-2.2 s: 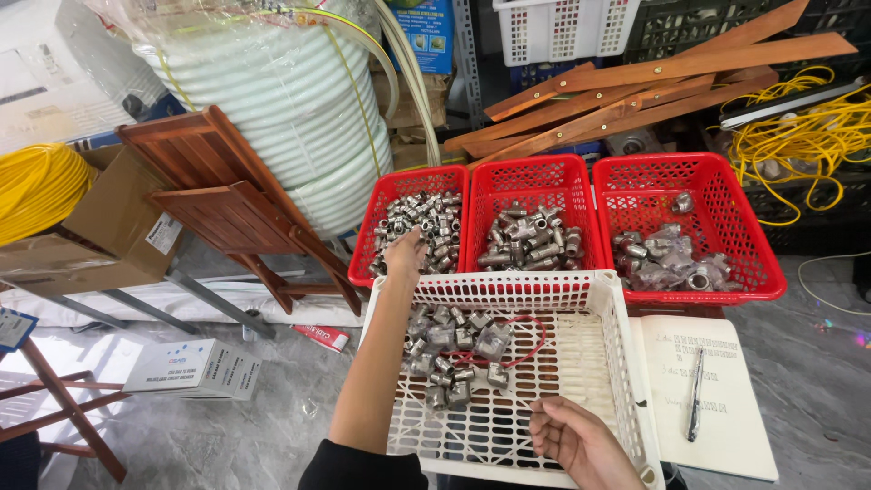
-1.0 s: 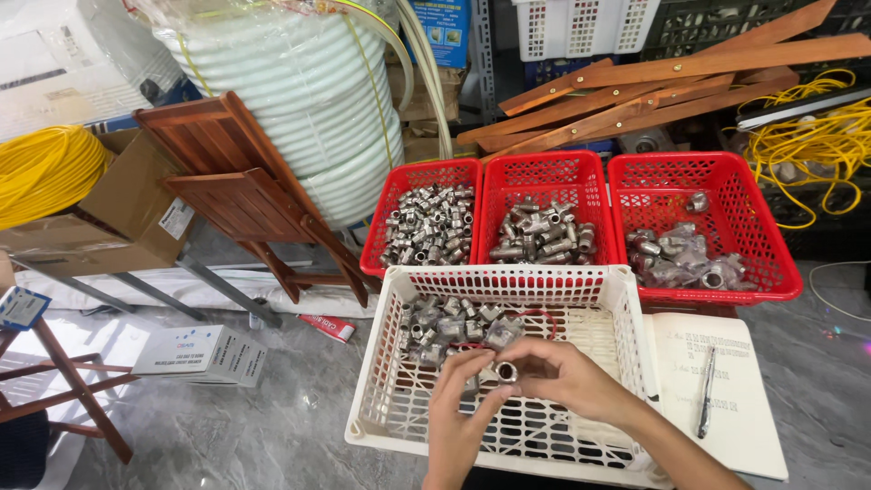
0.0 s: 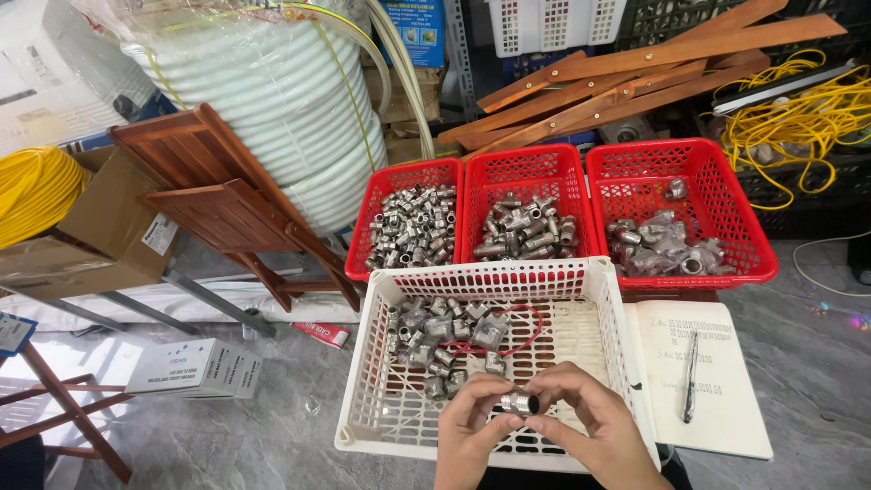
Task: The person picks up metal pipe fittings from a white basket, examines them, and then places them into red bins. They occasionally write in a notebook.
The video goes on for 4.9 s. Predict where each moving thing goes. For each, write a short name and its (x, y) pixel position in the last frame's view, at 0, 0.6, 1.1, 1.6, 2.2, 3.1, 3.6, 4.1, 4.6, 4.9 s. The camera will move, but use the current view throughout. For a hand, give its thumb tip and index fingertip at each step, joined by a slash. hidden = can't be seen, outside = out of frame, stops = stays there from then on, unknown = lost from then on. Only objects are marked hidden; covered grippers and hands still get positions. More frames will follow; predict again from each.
steel pipe fitting: (520, 403) (528, 396) (533, 393) (529, 394) (507, 389) (526, 403) (521, 384) (425, 217) hidden hidden
left hand: (523, 420)/(516, 394) (535, 422)/(516, 382) (538, 410)/(531, 384) (540, 407)/(531, 386) (499, 389)/(513, 367) (549, 416)/(522, 399) (531, 393)/(520, 376) (423, 206)/(422, 212) (419, 231)/(417, 226) (553, 387)/(556, 378)
right hand: (534, 427)/(534, 393) (532, 413)/(530, 393) (543, 377)/(537, 388) (537, 382)/(532, 395) (539, 400)/(526, 412) (541, 391)/(534, 427) (538, 388)/(522, 425) (526, 435)/(513, 448) unknown

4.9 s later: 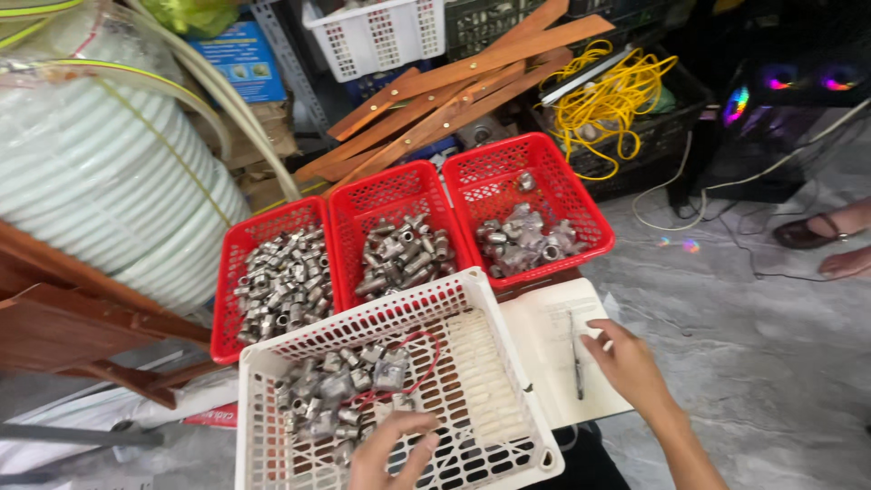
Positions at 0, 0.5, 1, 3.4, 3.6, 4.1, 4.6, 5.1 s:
black pen: (576, 355) (637, 296) (610, 318) (563, 378) (551, 379) stops
steel pipe fitting: hidden hidden hidden hidden hidden hidden (353, 412) (397, 443)
left hand: (433, 437)/(437, 423) (628, 460)/(627, 434) (601, 424)/(601, 410) unknown
right hand: (589, 345)/(591, 331) (614, 310)/(606, 294) (574, 317)/(592, 324) (606, 343)/(578, 323) (609, 338)/(591, 317) (605, 342)/(604, 326) (502, 374)/(492, 353) (414, 423)/(400, 423)

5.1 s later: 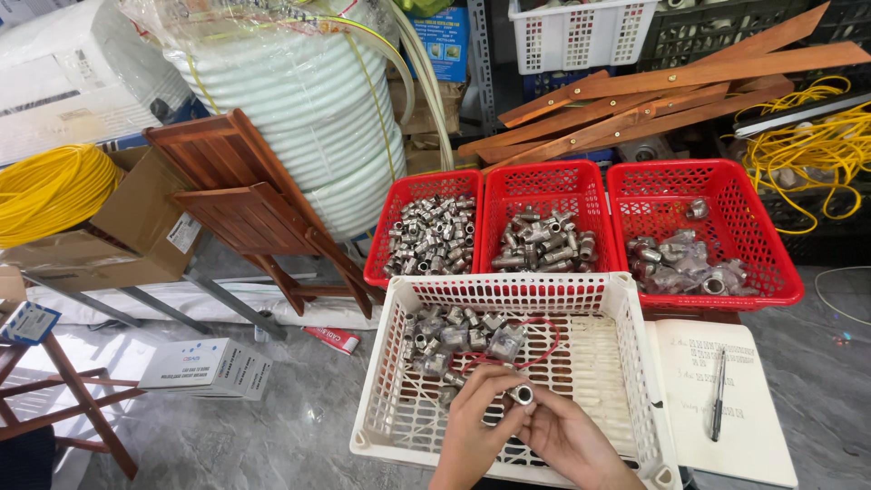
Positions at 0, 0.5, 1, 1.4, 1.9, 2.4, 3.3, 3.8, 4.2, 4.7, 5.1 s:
steel pipe fitting: (521, 395) (526, 388) (532, 392) (548, 394) (548, 402) (535, 401) hidden hidden hidden hidden hidden
left hand: (532, 405)/(530, 383) (529, 402)/(520, 385) (534, 409)/(528, 389) (560, 419)/(547, 391) (560, 414)/(553, 394) (529, 393)/(545, 384) (437, 232)/(438, 235) (392, 226)/(389, 230) (437, 351)/(431, 341) (443, 351)/(440, 336) (507, 388)/(501, 367)
right hand: (533, 389)/(518, 384) (555, 400)/(539, 377) (547, 412)/(539, 380) (563, 392)/(551, 387) (554, 396)/(539, 397) (554, 408)/(538, 414) (561, 418)/(552, 415) (574, 407)/(563, 403) (531, 367)/(523, 372) (487, 387)/(485, 388) (508, 369)/(494, 370)

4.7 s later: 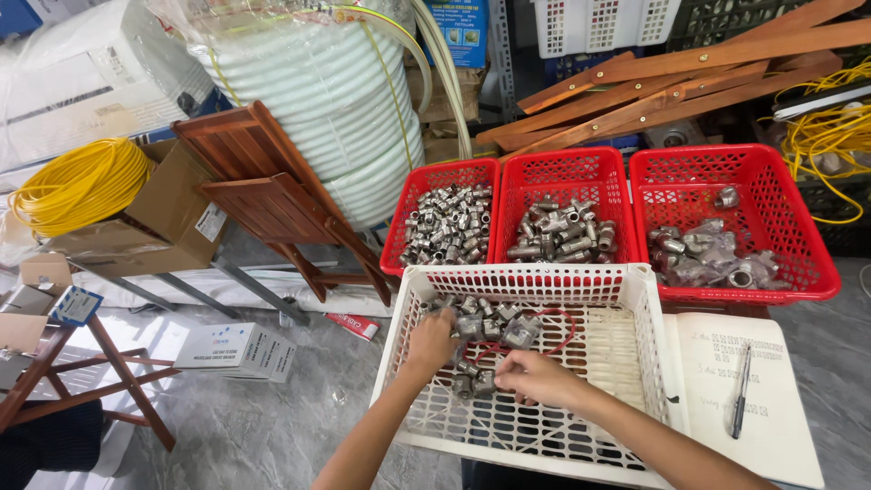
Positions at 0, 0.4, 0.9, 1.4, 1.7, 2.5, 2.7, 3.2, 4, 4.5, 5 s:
steel pipe fitting: hidden (506, 374) (527, 399) (525, 395) (531, 403) (526, 392) (538, 399) (546, 398) hidden hidden hidden
left hand: (457, 346)/(454, 330) (517, 387)/(511, 366) (536, 411)/(532, 392) (527, 413)/(521, 387) (537, 416)/(529, 394) (525, 401)/(524, 379) (528, 398)/(546, 383) (532, 406)/(547, 392) (428, 238)/(418, 238) (420, 248)/(418, 246) (441, 381)/(442, 371)
right hand: (499, 384)/(497, 384) (519, 367)/(506, 367) (539, 393)/(523, 390) (561, 405)/(539, 386) (553, 420)/(532, 392) (542, 426)/(540, 392) (543, 423)/(545, 393) (550, 417)/(545, 392) (517, 420)/(508, 416) (485, 374)/(485, 372) (478, 375)/(475, 376)

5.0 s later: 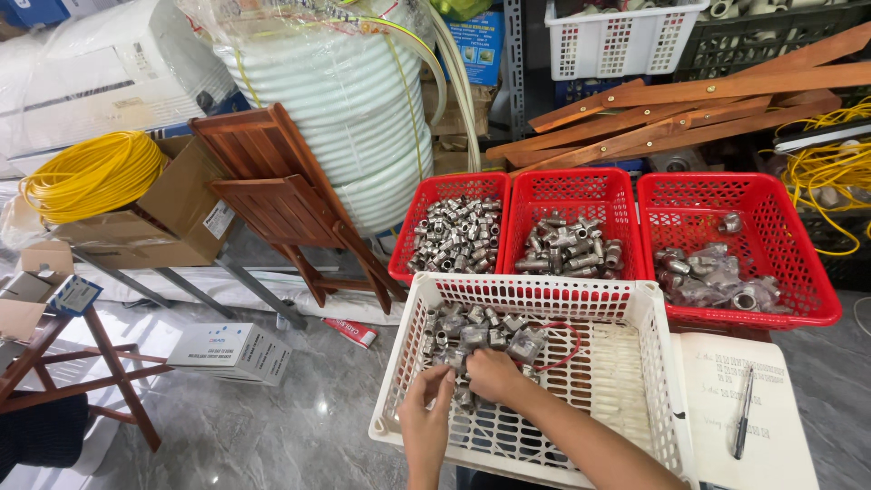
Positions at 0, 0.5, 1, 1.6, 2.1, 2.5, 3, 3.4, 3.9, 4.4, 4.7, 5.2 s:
steel pipe fitting: hidden (512, 379) (565, 408) (560, 396) (566, 403) (573, 398) (579, 411) (579, 414) (562, 403) (556, 399) (484, 279) hidden
left hand: (450, 381)/(451, 372) (524, 392)/(516, 365) (585, 419)/(576, 396) (559, 406)/(555, 380) (563, 412)/(562, 388) (571, 417)/(568, 391) (597, 425)/(585, 399) (600, 427)/(585, 404) (555, 390)/(573, 383) (542, 391)/(558, 387) (478, 271)/(483, 273) (437, 224)/(428, 223)
right hand: (482, 380)/(479, 382) (521, 390)/(502, 372) (569, 398)/(550, 393) (575, 419)/(564, 383) (570, 422)/(573, 395) (582, 412)/(584, 390) (585, 388)/(587, 406) (578, 392)/(579, 428) (575, 402)/(564, 431) (576, 398)/(558, 429) (570, 407)/(561, 423) (569, 398)/(560, 415)

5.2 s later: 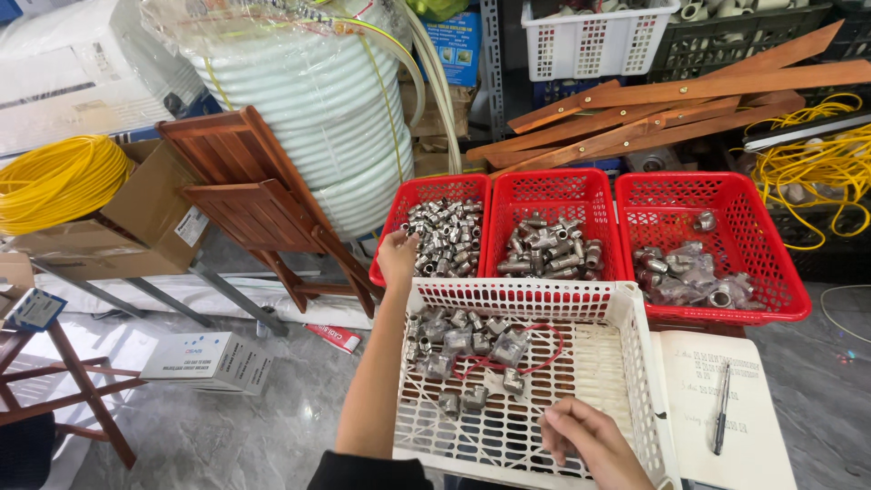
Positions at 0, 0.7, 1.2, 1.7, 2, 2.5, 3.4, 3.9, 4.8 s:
steel pipe fitting: hidden hidden (498, 388) (541, 433) (541, 431) (529, 422) (557, 416) (558, 429) (546, 426)
left hand: (414, 236)/(404, 234) (447, 437)/(448, 429) (498, 415)/(484, 381) (555, 450)/(545, 427) (546, 443)/(540, 416) (519, 425)/(530, 408) (570, 456)/(552, 416) (572, 443)/(562, 415) (532, 421)/(548, 414)
right hand: (550, 417)/(542, 434) (436, 353)/(415, 349) (513, 390)/(495, 375) (554, 428)/(536, 419) (562, 430)/(539, 419) (579, 448)/(550, 429) (576, 408)/(556, 401) (562, 405)/(557, 418) (565, 433)/(540, 456)

